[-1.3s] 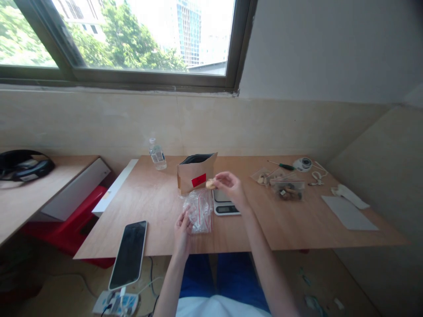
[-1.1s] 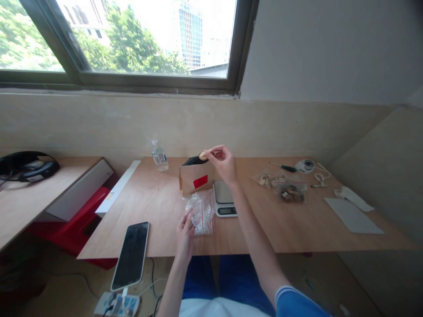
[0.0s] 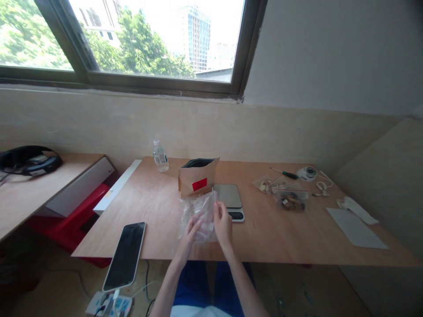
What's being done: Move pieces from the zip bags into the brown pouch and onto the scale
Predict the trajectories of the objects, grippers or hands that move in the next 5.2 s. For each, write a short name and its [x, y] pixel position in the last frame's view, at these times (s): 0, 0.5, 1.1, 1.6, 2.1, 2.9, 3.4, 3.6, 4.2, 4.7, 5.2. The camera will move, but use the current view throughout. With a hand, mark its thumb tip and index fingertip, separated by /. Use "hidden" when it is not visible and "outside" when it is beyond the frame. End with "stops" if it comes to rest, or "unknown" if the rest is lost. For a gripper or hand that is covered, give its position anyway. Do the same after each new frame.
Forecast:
clear zip bag of dark and brown pieces: [291, 202] [291, 202] [292, 198] [240, 216] [219, 223] [204, 219] [206, 217] [215, 216] [204, 216] [199, 216] [197, 215]
left hand: [200, 221]/[201, 214] [190, 207]/[185, 203] [202, 217]/[204, 206] [221, 218]/[222, 214] [212, 221]/[209, 230] [210, 222]/[210, 229] [205, 218]/[204, 231] [197, 217]/[198, 230] unknown
right hand: [217, 205]/[213, 206] [248, 205]/[247, 202] [290, 203]/[290, 201] [249, 201]/[247, 204] [228, 202]/[231, 198] [208, 215]/[206, 218] [216, 210]/[216, 214] [234, 204]/[235, 210] [218, 205]/[216, 200] [199, 215]/[192, 203] [198, 213]/[191, 206]

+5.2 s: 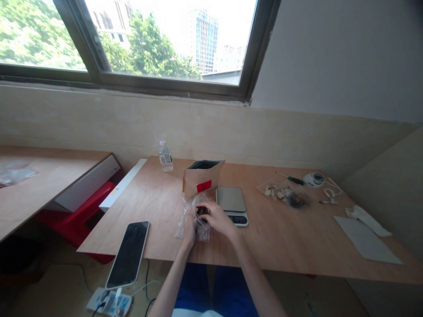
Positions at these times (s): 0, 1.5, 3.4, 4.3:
dark brown dried pieces: [201, 211] [206, 163] hidden hidden
right hand: [202, 215]/[196, 208] [202, 163]/[198, 157] unknown

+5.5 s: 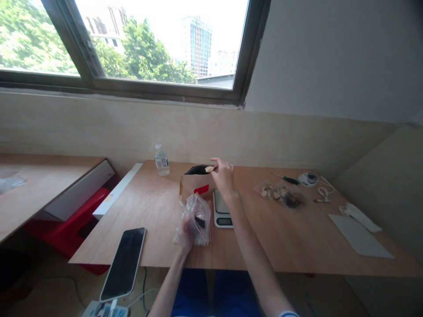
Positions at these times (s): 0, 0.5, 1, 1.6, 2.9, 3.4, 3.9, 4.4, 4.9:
left hand: [189, 215]/[197, 209] [195, 215]/[199, 205] [192, 213]/[196, 205] [195, 212]/[200, 216] [185, 215]/[192, 219] [191, 215]/[189, 221] [186, 214]/[182, 217] [202, 220]/[203, 209] [203, 217]/[206, 212]
right hand: [213, 168]/[210, 161] [217, 177]/[209, 175] [204, 223]/[194, 215] [205, 226]/[202, 226] [206, 188]/[206, 180] [203, 204]/[206, 201] [247, 205]/[246, 202] [287, 202]/[289, 197] [296, 203]/[290, 203]

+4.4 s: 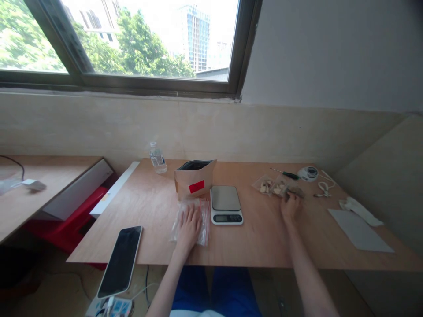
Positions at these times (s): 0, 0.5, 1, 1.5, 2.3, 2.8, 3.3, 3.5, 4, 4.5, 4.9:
clear zip bag of dark and tan pieces: [292, 193] [291, 204] [215, 227] [193, 224] [217, 214] [200, 217] [189, 220] [188, 223] [188, 224] [187, 222] [186, 222]
bunch of tan and dark slices: hidden hidden hidden hidden hidden hidden hidden hidden [200, 215] [208, 175] [192, 169]
left hand: [198, 218]/[199, 206] [198, 215]/[202, 210] [210, 219]/[208, 224] [198, 216]/[199, 220] [206, 231]/[207, 239] unknown
right hand: [285, 198]/[287, 193] [294, 199]/[288, 199] [225, 200]/[223, 199] [202, 218]/[199, 218] [240, 193]/[239, 196] [216, 208]/[212, 205] [193, 221]/[184, 212] [193, 221]/[187, 215] [194, 217]/[194, 214] [209, 177]/[210, 169] [195, 169]/[186, 168]

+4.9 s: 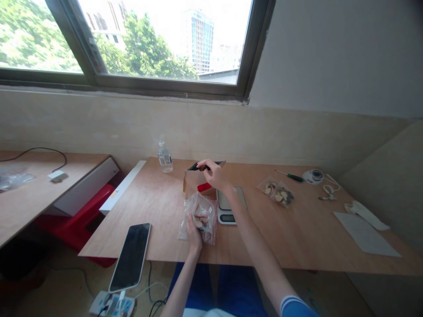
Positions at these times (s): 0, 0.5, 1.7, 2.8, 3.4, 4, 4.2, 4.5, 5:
clear zip bag of dark and tan pieces: [201, 217] [205, 211] [210, 214] [198, 211] [203, 206] [201, 212] [201, 213] [201, 213] [206, 217]
black dried piece: hidden hidden [214, 204] [208, 163] hidden hidden hidden hidden hidden
tan oval slice: hidden hidden [204, 203] [195, 216] [203, 211] [211, 205] [215, 165] hidden hidden
left hand: [189, 214]/[200, 209] [194, 209]/[204, 205] [205, 215]/[206, 206] [193, 219]/[190, 208] [199, 219]/[192, 206] [190, 217]/[191, 214] [191, 218]/[191, 215] [192, 219]/[193, 215] [196, 223]/[195, 219]
right hand: [205, 168]/[197, 167] [217, 203]/[212, 202] [209, 207]/[208, 201] [206, 165]/[203, 164] [206, 216]/[202, 208] [213, 200]/[216, 203] [221, 162]/[220, 166] [214, 175]/[213, 170] [214, 195]/[210, 199]

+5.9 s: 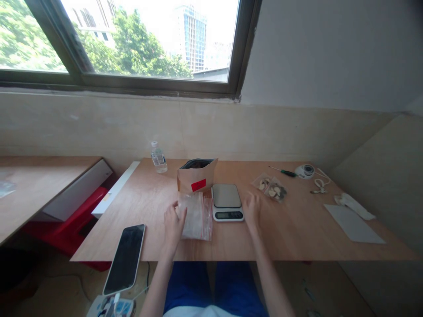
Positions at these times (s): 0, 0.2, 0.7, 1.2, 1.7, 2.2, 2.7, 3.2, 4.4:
clear zip bag of pale and black pieces: [276, 191] [275, 190] [249, 210] [202, 215] [205, 221] [231, 218] [208, 215] hidden [191, 215]
left hand: [187, 207]/[180, 202] [198, 214]/[195, 201] [212, 216]/[212, 207] [208, 217]/[208, 219] [209, 218]/[211, 221] [214, 227]/[213, 239] [196, 216]/[206, 212] unknown
right hand: [246, 197]/[246, 192] [267, 196]/[271, 190] [260, 205]/[258, 203] [212, 215]/[212, 213] [210, 221]/[208, 227] [250, 203]/[250, 208] [222, 205]/[223, 199] [196, 216]/[192, 198] [200, 158]/[201, 152]

